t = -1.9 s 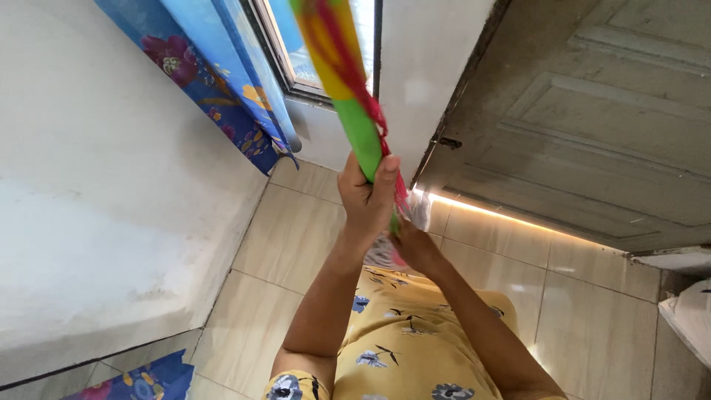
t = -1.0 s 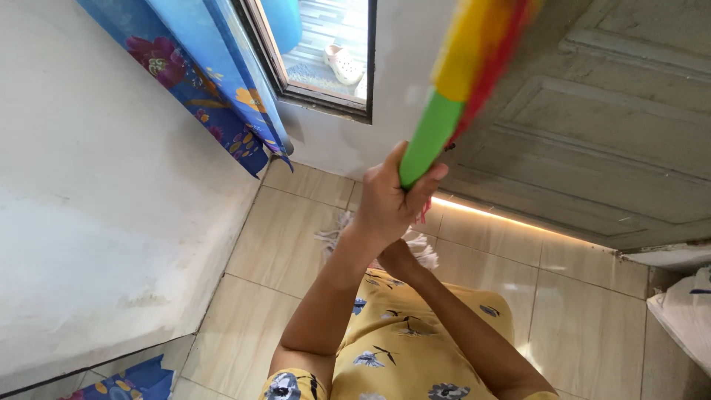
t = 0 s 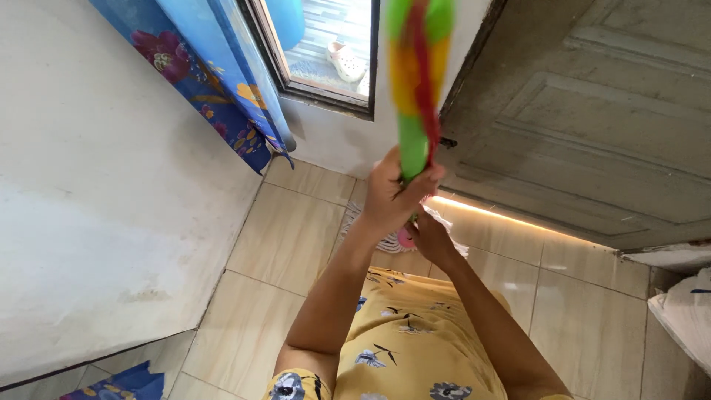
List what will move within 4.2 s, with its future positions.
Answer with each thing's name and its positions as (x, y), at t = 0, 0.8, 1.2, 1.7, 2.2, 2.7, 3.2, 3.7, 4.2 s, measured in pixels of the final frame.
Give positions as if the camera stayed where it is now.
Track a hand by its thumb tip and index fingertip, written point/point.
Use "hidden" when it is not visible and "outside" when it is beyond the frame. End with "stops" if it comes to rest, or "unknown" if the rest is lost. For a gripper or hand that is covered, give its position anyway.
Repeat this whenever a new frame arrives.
string mop with green handle: (413, 200) (384, 192) (409, 170) (406, 191) (380, 203) (369, 206) (424, 198) (395, 203) (376, 204)
left hand: (437, 171)/(430, 166) (525, 175)/(495, 148) (514, 140)/(492, 112) (425, 113)/(409, 138) (411, 135)/(394, 164) (387, 151)/(372, 165) (442, 141)/(436, 164) (427, 139)/(419, 154) (420, 146)/(408, 135)
right hand: (406, 223)/(413, 205) (378, 193)/(369, 181) (389, 194)/(389, 185) (401, 216)/(410, 208) (372, 236)/(378, 213) (368, 231)/(373, 216) (423, 218)/(432, 205) (379, 232)/(388, 211) (354, 240)/(356, 232)

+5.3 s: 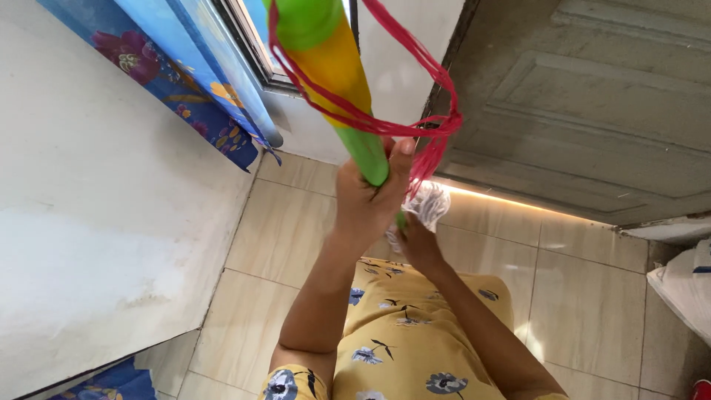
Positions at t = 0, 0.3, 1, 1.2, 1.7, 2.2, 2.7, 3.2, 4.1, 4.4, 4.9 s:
string mop with green handle: (391, 203) (368, 208) (387, 204) (398, 197) (405, 175) (385, 120) (409, 141) (427, 146) (376, 166) (382, 172) (431, 175)
left hand: (409, 143)/(397, 174) (394, 166)/(384, 155) (423, 177)/(410, 161) (419, 150)/(400, 161) (419, 148)/(410, 137) (469, 13)/outside (451, 37)/(439, 34) (484, 31)/(470, 55) (417, 115)/(393, 90) (410, 103)/(406, 90) (454, 103)/(458, 98)
right hand: (394, 228)/(401, 215) (368, 238)/(370, 223) (388, 228)/(390, 215) (399, 222)/(404, 207) (398, 205)/(405, 182) (369, 158)/(375, 141) (396, 157)/(404, 141) (408, 154)/(417, 142) (375, 188)/(376, 161) (385, 189)/(385, 165) (426, 206)/(427, 199)

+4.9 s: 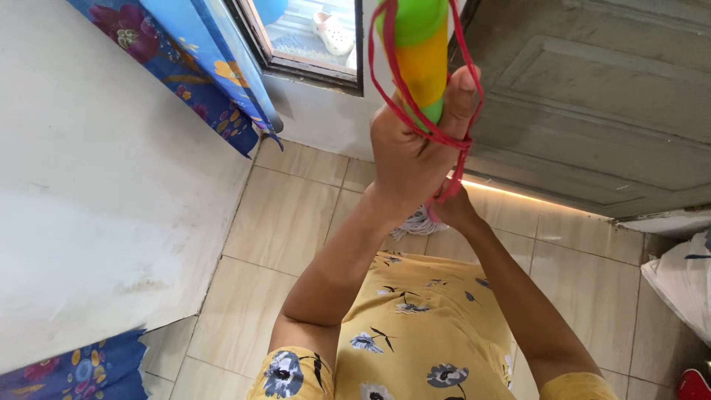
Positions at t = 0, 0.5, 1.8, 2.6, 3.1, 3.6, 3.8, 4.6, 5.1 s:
string mop with green handle: (435, 167) (386, 180) (457, 159) (378, 193) (352, 195) (376, 180) (385, 183) (367, 133) (381, 142)
left hand: (471, 90)/(474, 85) (423, 69)/(416, 83) (481, 109)/(481, 102) (382, 154)/(372, 163) (370, 162)/(371, 160) (337, 117)/(345, 123) (340, 130)/(352, 134) (447, 39)/(422, 5) (339, 23)/(348, 4)
right hand: (426, 198)/(428, 192) (375, 212)/(379, 215) (445, 183)/(458, 154) (374, 203)/(382, 181) (361, 208)/(361, 184) (393, 206)/(399, 193) (403, 210)/(406, 195) (351, 174)/(353, 156) (377, 168)/(384, 150)

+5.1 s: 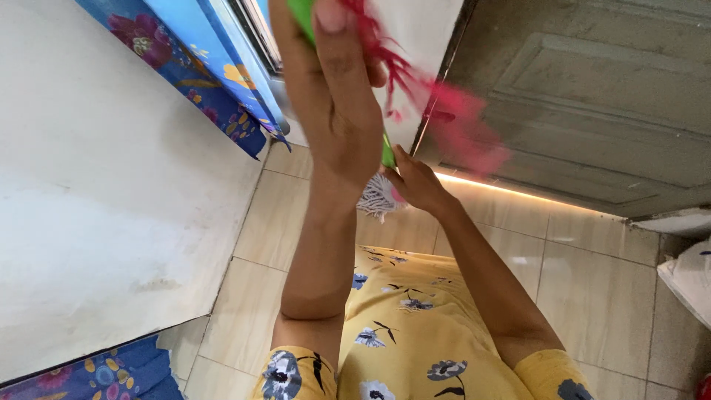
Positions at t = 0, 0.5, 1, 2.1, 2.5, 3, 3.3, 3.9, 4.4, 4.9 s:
string mop with green handle: (383, 144) (404, 153) (381, 163) (386, 186) (365, 180) (385, 170) (407, 171) (431, 150) (413, 149) (434, 161)
left hand: (333, 30)/(343, 13) (431, 41)/(399, 42) (392, 57)/(379, 66) (398, 111)/(379, 152) (399, 123)/(385, 127) (425, 117)/(419, 104) (456, 96)/(450, 83) (493, 73)/(467, 68) (474, 125)/(445, 105) (408, 188)/(406, 167)
right hand: (383, 170)/(389, 153) (394, 179)/(402, 160) (372, 185)/(378, 166) (412, 214)/(417, 205) (399, 215)/(403, 207) (385, 201)/(387, 194) (396, 200)/(400, 192) (398, 189)/(399, 175) (402, 127)/(401, 105) (467, 107)/(470, 105)

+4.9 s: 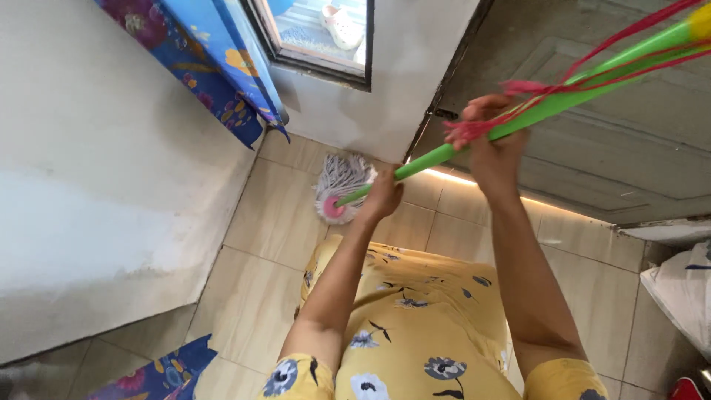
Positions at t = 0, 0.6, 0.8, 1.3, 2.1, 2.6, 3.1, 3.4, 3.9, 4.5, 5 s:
string mop with green handle: (428, 161) (519, 205) (518, 211) (447, 195) (453, 201) (445, 193) (455, 183) (480, 213) (450, 202) (388, 185) (422, 183)
left hand: (400, 186)/(398, 164) (497, 225)/(495, 210) (496, 230)/(492, 216) (429, 209)/(423, 198) (436, 210)/(434, 200) (421, 203)/(418, 192) (429, 187)/(426, 171) (457, 222)/(452, 211) (428, 207)/(422, 198) (377, 192)/(371, 186) (408, 195)/(403, 185)
right hand: (467, 110)/(469, 108) (566, 145)/(562, 150) (606, 147)/(599, 163) (522, 158)/(509, 173) (507, 154)/(502, 166) (566, 143)/(548, 168) (701, 180)/(649, 190) (662, 190)/(634, 207) (605, 198)/(583, 191) (421, 150)/(428, 167) (468, 120)/(474, 160)

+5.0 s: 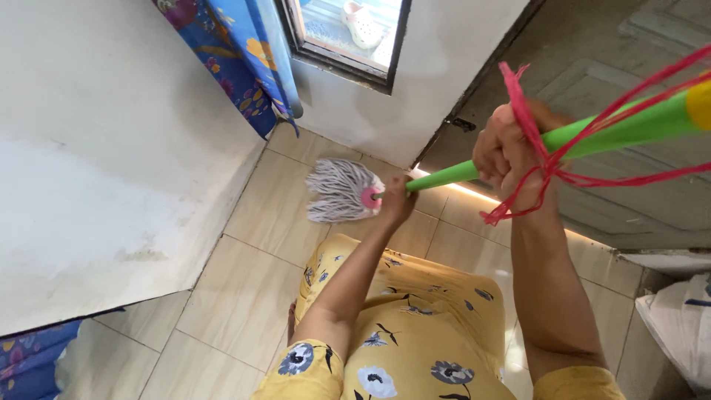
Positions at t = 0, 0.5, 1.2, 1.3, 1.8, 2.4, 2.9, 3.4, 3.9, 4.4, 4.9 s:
string mop with green handle: (437, 178) (495, 205) (448, 194) (436, 192) (395, 195) (463, 194) (464, 204) (400, 183) (384, 189) (456, 198) (475, 204)
left hand: (415, 190)/(411, 180) (476, 230)/(469, 218) (427, 211)/(422, 201) (411, 207)/(405, 198) (372, 202)/(366, 195) (445, 207)/(440, 194) (451, 225)/(445, 213) (380, 192)/(373, 185) (359, 193)/(354, 185) (436, 210)/(431, 194) (450, 223)/(447, 212)
right hand: (506, 111)/(507, 153) (542, 107)/(548, 145) (499, 135)/(514, 148) (496, 144)/(506, 156) (453, 158)/(448, 164) (513, 136)/(512, 150) (489, 139)/(509, 157) (450, 149)/(452, 158) (436, 156)/(435, 175) (507, 157)/(494, 156) (545, 139)/(541, 146)

